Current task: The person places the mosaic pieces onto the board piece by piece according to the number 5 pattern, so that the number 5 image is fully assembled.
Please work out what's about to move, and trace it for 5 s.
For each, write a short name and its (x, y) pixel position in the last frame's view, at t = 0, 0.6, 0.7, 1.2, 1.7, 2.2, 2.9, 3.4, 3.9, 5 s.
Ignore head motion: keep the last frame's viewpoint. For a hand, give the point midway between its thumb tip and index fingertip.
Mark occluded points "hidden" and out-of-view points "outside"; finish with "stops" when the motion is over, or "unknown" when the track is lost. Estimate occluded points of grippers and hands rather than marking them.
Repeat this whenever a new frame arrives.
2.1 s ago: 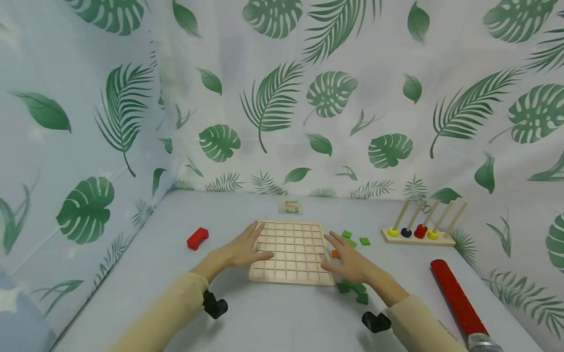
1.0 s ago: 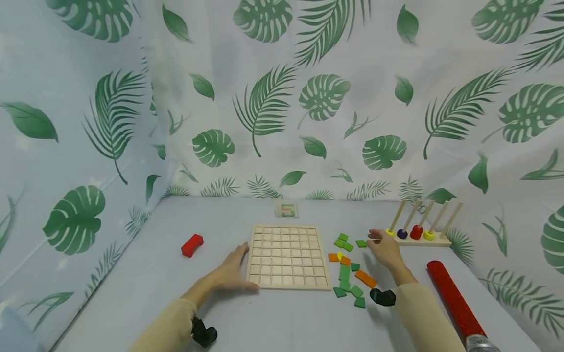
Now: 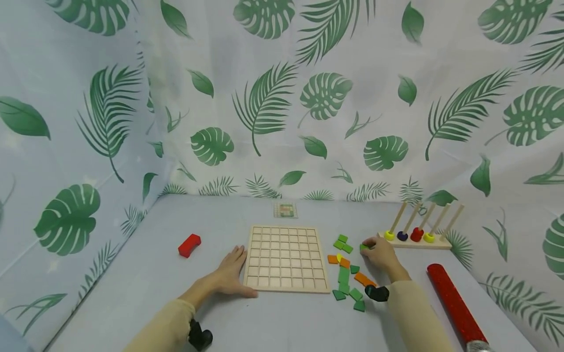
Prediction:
light green square tile: (364, 248) (338, 235) (327, 235) (302, 236) stops
light green square tile: (347, 248) (347, 248) (347, 248) (347, 248) (347, 248) (347, 248) (347, 248) (347, 248) (346, 247) (321, 236)
right hand: (371, 248) (343, 235) (333, 234) (309, 236) (308, 236) (309, 235) (353, 237) (354, 244) (353, 247) (328, 234)

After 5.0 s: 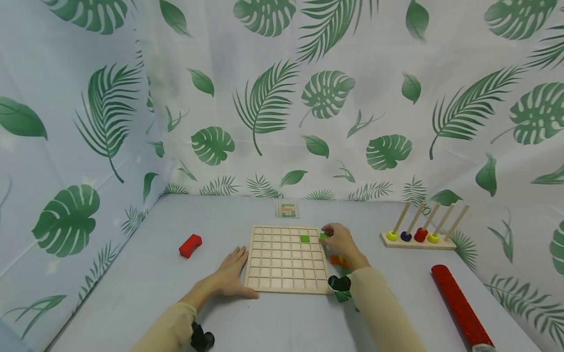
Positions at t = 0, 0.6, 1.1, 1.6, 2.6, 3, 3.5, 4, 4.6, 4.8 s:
light green square tile: (323, 237) (300, 237) stops
light green square tile: (345, 238) (345, 238) (345, 238) (345, 238) (345, 238) (345, 238) (345, 238) (348, 238) (322, 232) (311, 232)
right hand: (331, 234) (307, 234) (302, 235) (304, 235) (355, 233) (360, 238) (356, 238) (361, 236) (334, 229) (323, 228)

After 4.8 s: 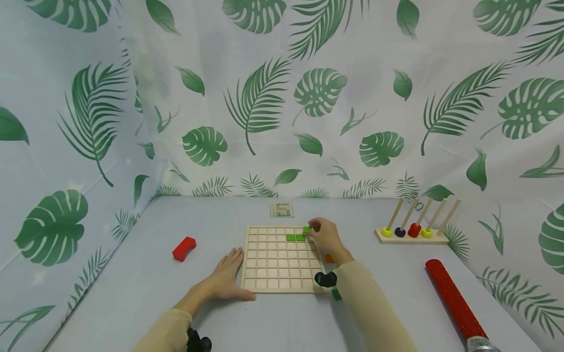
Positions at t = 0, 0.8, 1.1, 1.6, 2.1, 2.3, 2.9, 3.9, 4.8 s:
light green square tile: (307, 231) (283, 235) stops
right hand: (318, 227) (294, 233) (291, 234) (292, 234) (316, 224) (331, 225) (344, 251) (362, 300) (366, 304)

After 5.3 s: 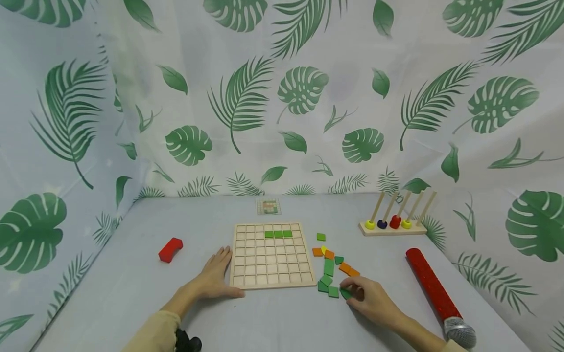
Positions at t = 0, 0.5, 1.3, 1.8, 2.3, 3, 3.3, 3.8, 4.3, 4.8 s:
dark green quarter-circle tile: (345, 293) (345, 291) (344, 292) (317, 256) (278, 238) (264, 232) (262, 231) stops
right hand: (352, 292) (352, 290) (349, 291) (324, 255) (285, 236) (269, 231) (268, 230) (272, 230) (302, 231) (342, 247)

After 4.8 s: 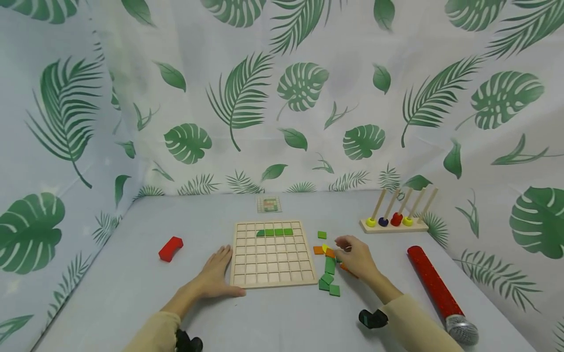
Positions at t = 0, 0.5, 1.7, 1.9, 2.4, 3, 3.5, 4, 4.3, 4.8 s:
orange square tile: hidden (355, 271) (346, 248) (333, 244) (304, 240) (268, 242) (262, 241) stops
right hand: (343, 246) (364, 265) (356, 247) (344, 242) (315, 238) (279, 239) (273, 238) (272, 237) (278, 235) (315, 236)

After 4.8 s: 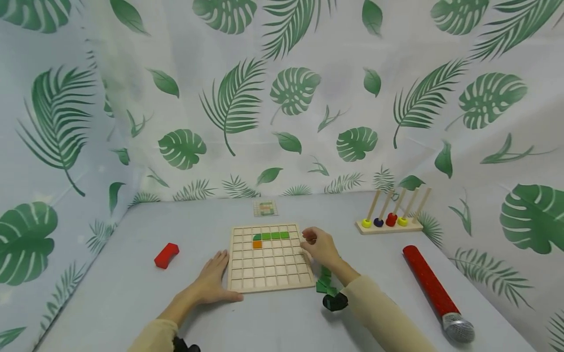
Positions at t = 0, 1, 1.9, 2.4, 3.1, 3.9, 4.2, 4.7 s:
orange square tile: (342, 267) (343, 267) (332, 251) (302, 248) (262, 253) (258, 252) stops
right hand: (311, 238) (352, 266) (343, 249) (313, 246) (273, 250) (269, 249) (275, 245) (306, 237)

